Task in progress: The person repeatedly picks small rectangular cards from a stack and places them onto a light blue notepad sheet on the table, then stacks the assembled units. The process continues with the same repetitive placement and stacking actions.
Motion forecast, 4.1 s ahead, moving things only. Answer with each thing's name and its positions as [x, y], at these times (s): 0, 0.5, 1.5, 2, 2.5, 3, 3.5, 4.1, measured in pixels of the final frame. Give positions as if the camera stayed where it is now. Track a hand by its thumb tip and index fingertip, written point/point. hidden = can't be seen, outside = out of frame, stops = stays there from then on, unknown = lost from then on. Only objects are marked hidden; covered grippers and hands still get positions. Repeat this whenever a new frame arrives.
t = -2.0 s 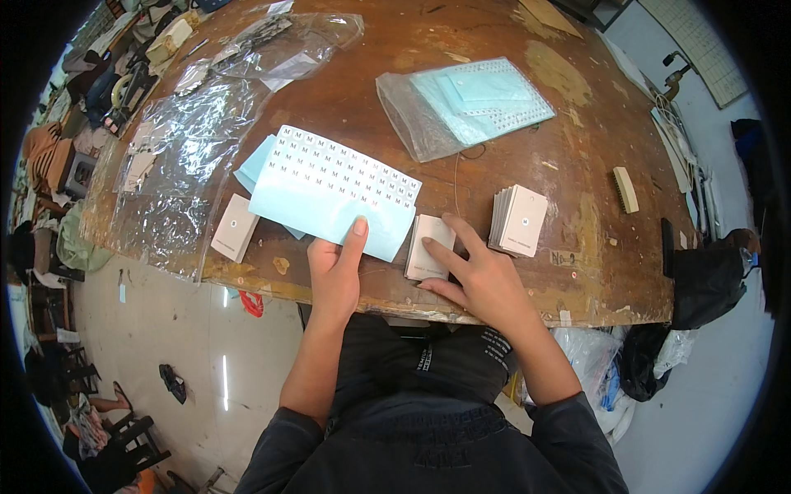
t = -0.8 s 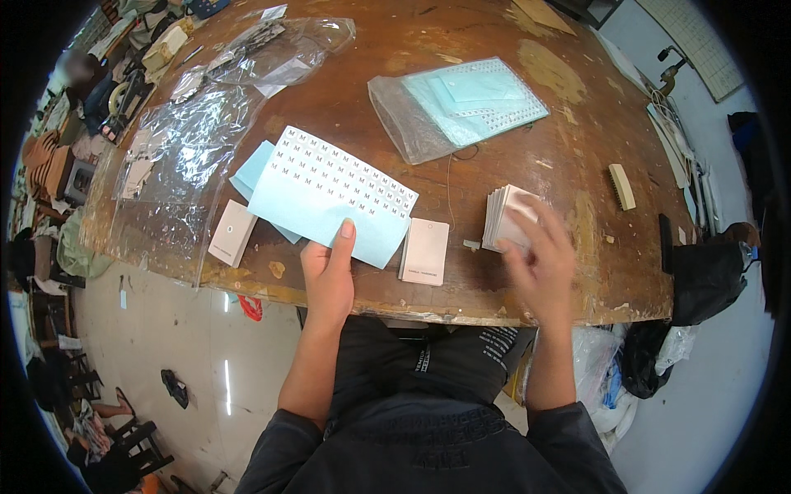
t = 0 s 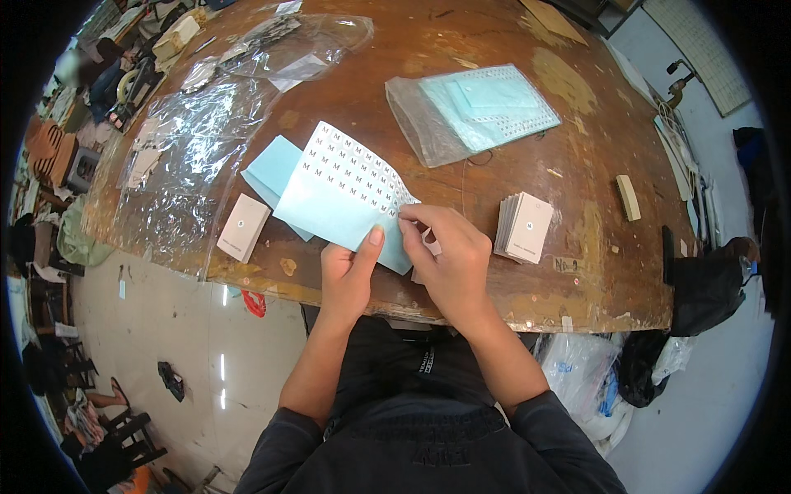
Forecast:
pale pink tag card: [429, 249] [429, 249] [429, 249] [440, 253] [529, 229] stops
left hand: [373, 230]/[386, 218] [362, 225]/[369, 210] [363, 228]/[369, 211] [359, 225]/[366, 209] [351, 225]/[346, 201] [345, 223]/[350, 201] [358, 226]/[362, 207] [377, 234]/[385, 223]
right hand: [403, 226]/[406, 212] [452, 266]/[445, 249] [434, 284]/[443, 245] [436, 285]/[441, 250] [514, 265]/[528, 226] [521, 259]/[532, 224] [444, 260]/[450, 237] [401, 227]/[405, 215]

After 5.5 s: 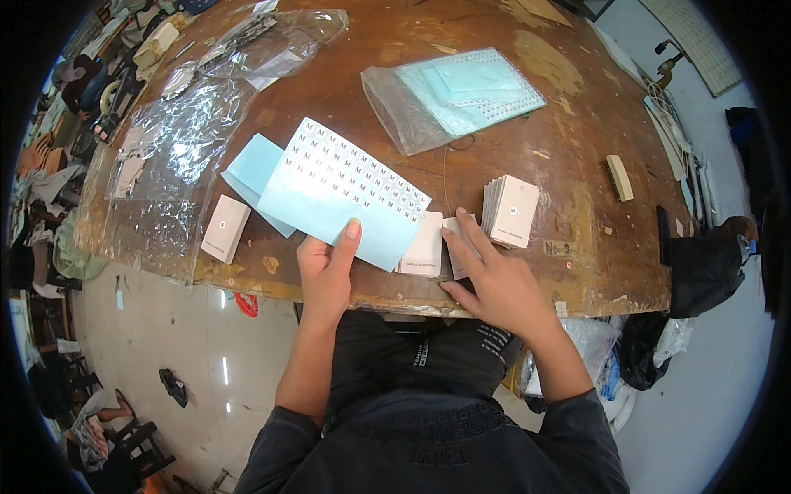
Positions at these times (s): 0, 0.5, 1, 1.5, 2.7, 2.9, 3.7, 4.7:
light blue sheet of M size stickers: [344, 194] [343, 193] [343, 194] [343, 193] [334, 200] [334, 199] [328, 194] hidden
pale pink tag card: [462, 247] [454, 262] [520, 210] stops
left hand: [348, 222]/[359, 211] [349, 223]/[357, 210] [347, 222]/[354, 205] [345, 224]/[350, 206] [353, 223]/[362, 212] [354, 224]/[362, 213] [319, 215]/[323, 197] unknown
right hand: [449, 285]/[452, 233] [435, 303]/[439, 255] [490, 239]/[513, 195] [497, 248]/[514, 205] [380, 218]/[382, 204] [382, 218]/[385, 205] [436, 255]/[425, 235] [418, 276]/[422, 239]

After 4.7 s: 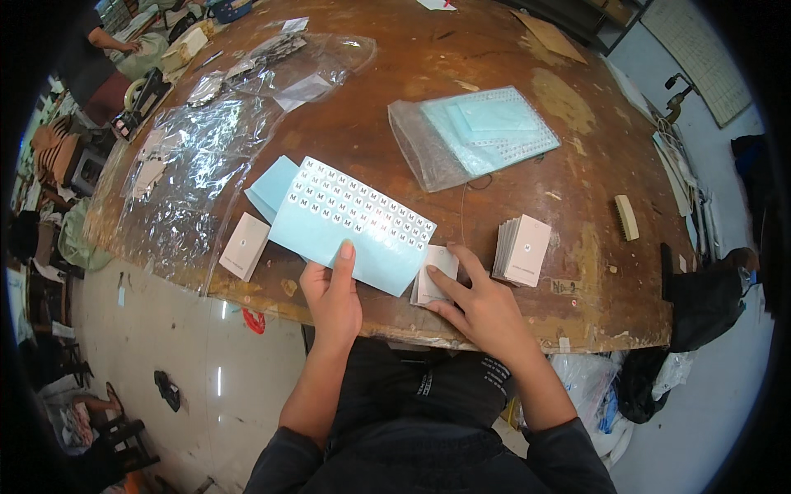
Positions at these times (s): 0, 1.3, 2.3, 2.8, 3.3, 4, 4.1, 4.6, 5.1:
pale pink tag card: [436, 277] [528, 250] [528, 250] [528, 250] [528, 250] [528, 250] [528, 250] [528, 250] hidden
pale pink tag card: hidden [421, 275] [421, 275] [421, 275] [421, 275] [439, 277] [439, 277] [479, 281] [526, 250]
right hand: [430, 308]/[436, 273] [438, 280]/[442, 256] [391, 245]/[392, 227] [402, 248]/[403, 233] [446, 292]/[438, 272] [429, 308]/[438, 268] [429, 308]/[436, 271] [466, 314]/[479, 271] [505, 278]/[517, 244]

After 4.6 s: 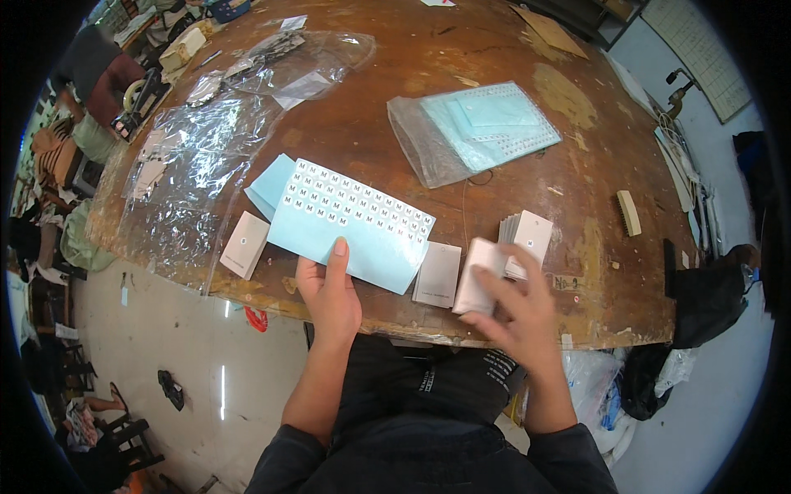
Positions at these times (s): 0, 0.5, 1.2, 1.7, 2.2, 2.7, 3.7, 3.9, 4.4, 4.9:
light blue sheet of M size stickers: [351, 225] [356, 226] [348, 230] [359, 227] [358, 228] [356, 228] [328, 194] [317, 170] [365, 221] [377, 233]
pale pink tag card: [480, 278] [528, 246] [529, 248] [529, 248] [529, 248] [529, 248] [529, 248] [529, 248] hidden hidden
pale pink tag card: [438, 274] [438, 274] [438, 274] [438, 274] [438, 274] [438, 274] [441, 275] [440, 279] [524, 253] [530, 246]
left hand: [336, 243]/[331, 220] [331, 243]/[333, 222] [352, 249]/[360, 233] [348, 245]/[359, 233] unknown
right hand: [467, 311]/[481, 268] [507, 274]/[519, 240] [373, 244]/[376, 225] [419, 241]/[419, 226] [448, 293]/[440, 269] [434, 305]/[445, 262] [432, 302]/[441, 272] [427, 306]/[441, 273] [497, 290]/[519, 250] [510, 275]/[528, 242]

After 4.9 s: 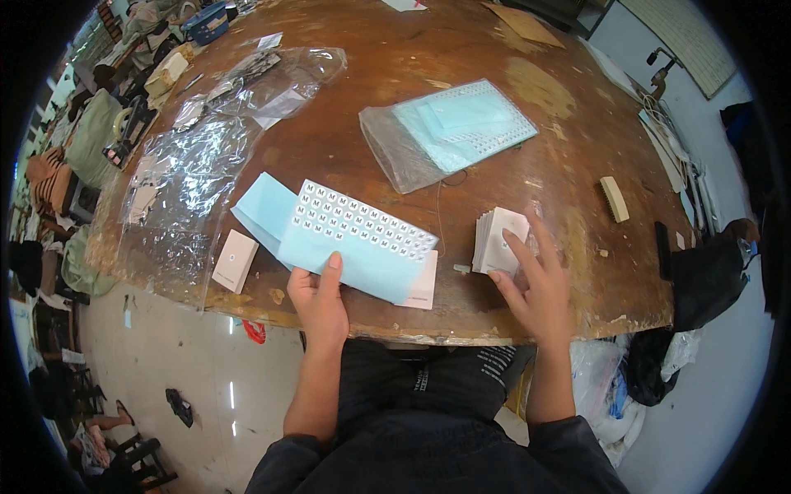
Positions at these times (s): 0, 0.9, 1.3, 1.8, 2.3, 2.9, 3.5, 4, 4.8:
light blue sheet of M size stickers: [356, 241] [351, 249] [349, 243] [309, 230] [314, 236] [316, 236] [323, 239] [322, 241] [345, 244]
pale pink tag card: [419, 282] [419, 282] [419, 282] [419, 282] [419, 282] [419, 275] [505, 241] stops
left hand: [333, 255]/[326, 236] [340, 266]/[347, 250] [340, 263]/[346, 245] [273, 247]/[277, 228] [277, 248]/[282, 228] [278, 248]/[284, 229] [283, 247]/[285, 228] [283, 248]/[285, 228] [321, 265]/[315, 245]
right hand: [490, 272]/[505, 238] [363, 258]/[363, 242] [364, 254]/[359, 235] [434, 281]/[428, 271] [419, 302]/[426, 270] [415, 307]/[420, 275] [496, 274]/[507, 238] [498, 289]/[504, 217] [342, 275]/[337, 251]

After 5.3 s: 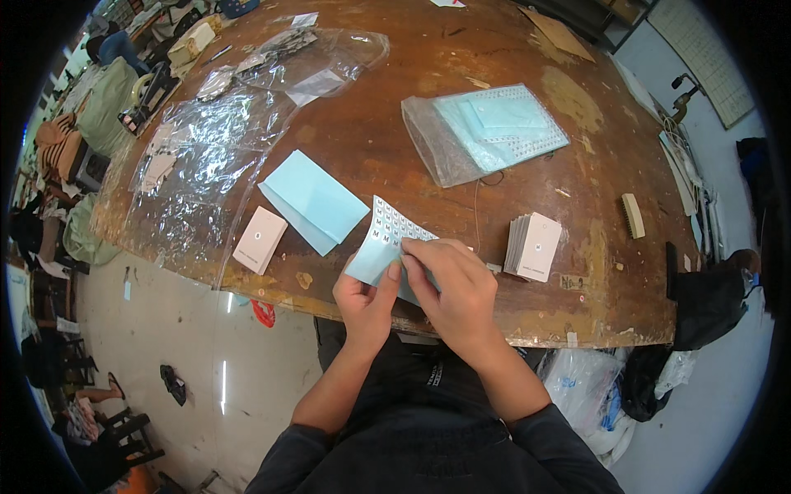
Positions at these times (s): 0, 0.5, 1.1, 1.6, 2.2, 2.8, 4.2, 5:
light blue sheet of M size stickers: [394, 249] [402, 248] [367, 224] [368, 226] [367, 229] [380, 233] [384, 247] [381, 251]
pale pink tag card: [448, 272] [448, 272] [448, 272] [449, 270] [484, 272] [541, 246] stops
left hand: [393, 265]/[384, 245] [386, 263]/[376, 242] [331, 232]/[324, 214] [330, 234]/[326, 216] [327, 234]/[317, 217] [332, 233]/[326, 227] [350, 243]/[356, 245] [347, 250]/[350, 248]
right hand: [408, 261]/[408, 244] [425, 255]/[426, 242] [456, 294]/[455, 274] [445, 303]/[453, 263] [475, 308]/[489, 267] [535, 266]/[545, 237] [381, 252]/[376, 224] [388, 252]/[383, 234]

